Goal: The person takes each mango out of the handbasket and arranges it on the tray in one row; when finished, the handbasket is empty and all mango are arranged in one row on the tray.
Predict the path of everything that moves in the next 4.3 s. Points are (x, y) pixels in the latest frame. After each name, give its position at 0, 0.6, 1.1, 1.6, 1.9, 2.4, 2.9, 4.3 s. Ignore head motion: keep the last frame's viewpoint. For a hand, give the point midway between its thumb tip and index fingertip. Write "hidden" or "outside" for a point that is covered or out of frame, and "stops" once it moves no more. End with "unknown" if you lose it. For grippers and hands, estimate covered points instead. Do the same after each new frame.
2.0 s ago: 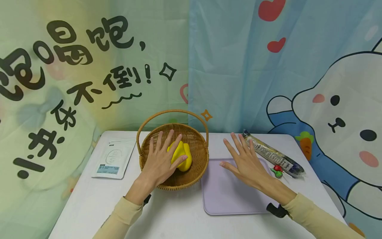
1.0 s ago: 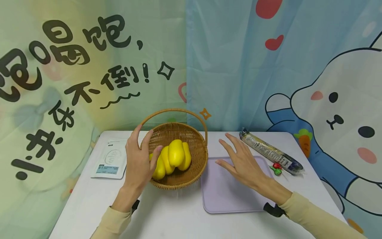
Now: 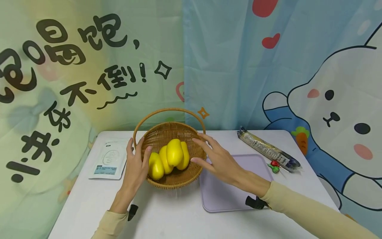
yellow mango: (174, 153) (174, 153) (174, 153) (173, 153) (173, 154) (172, 155) (176, 153) (213, 177)
right hand: (197, 148) (183, 140) (176, 140) (173, 146) (172, 148) (172, 149) (175, 148) (212, 171)

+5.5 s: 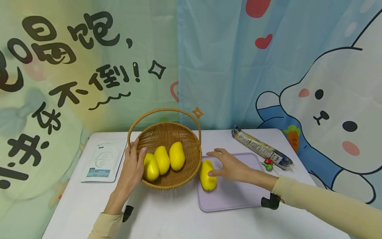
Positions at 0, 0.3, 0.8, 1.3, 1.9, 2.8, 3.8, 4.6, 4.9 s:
yellow mango: (177, 156) (177, 156) (177, 156) (177, 156) (175, 159) (175, 153) (195, 156) (226, 162) (225, 167)
right hand: (212, 162) (207, 153) (183, 143) (177, 147) (175, 155) (175, 150) (194, 156) (225, 161) (224, 165)

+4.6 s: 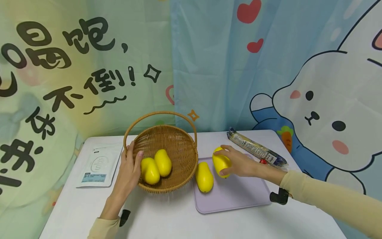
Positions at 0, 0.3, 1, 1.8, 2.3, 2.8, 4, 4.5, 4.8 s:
yellow mango: (221, 163) (221, 167) (221, 172) (221, 172) (220, 176) stops
right hand: (220, 162) (220, 166) (219, 171) (220, 170) (220, 152) (197, 141) (164, 154) (163, 162) (163, 163)

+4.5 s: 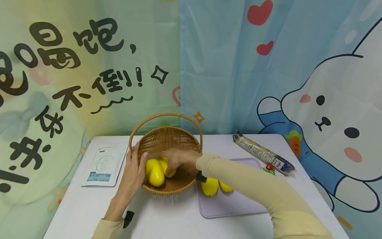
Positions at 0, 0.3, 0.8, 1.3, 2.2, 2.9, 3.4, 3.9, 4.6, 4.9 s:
yellow mango: (168, 167) (168, 167) (172, 164) (175, 157) (198, 161) (244, 157) (243, 174) (243, 174) stops
right hand: (168, 164) (167, 164) (173, 161) (175, 156) (200, 161) (244, 156) (243, 170) (243, 171) (241, 173) (241, 169)

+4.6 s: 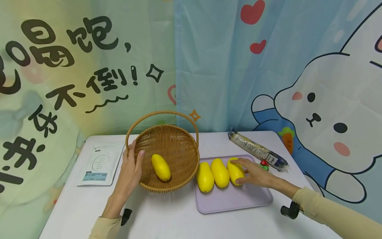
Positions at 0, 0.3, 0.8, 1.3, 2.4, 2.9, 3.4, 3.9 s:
right hand: (236, 169) (236, 165) (223, 146) (179, 137) (160, 160) (158, 165) (158, 166) (161, 163)

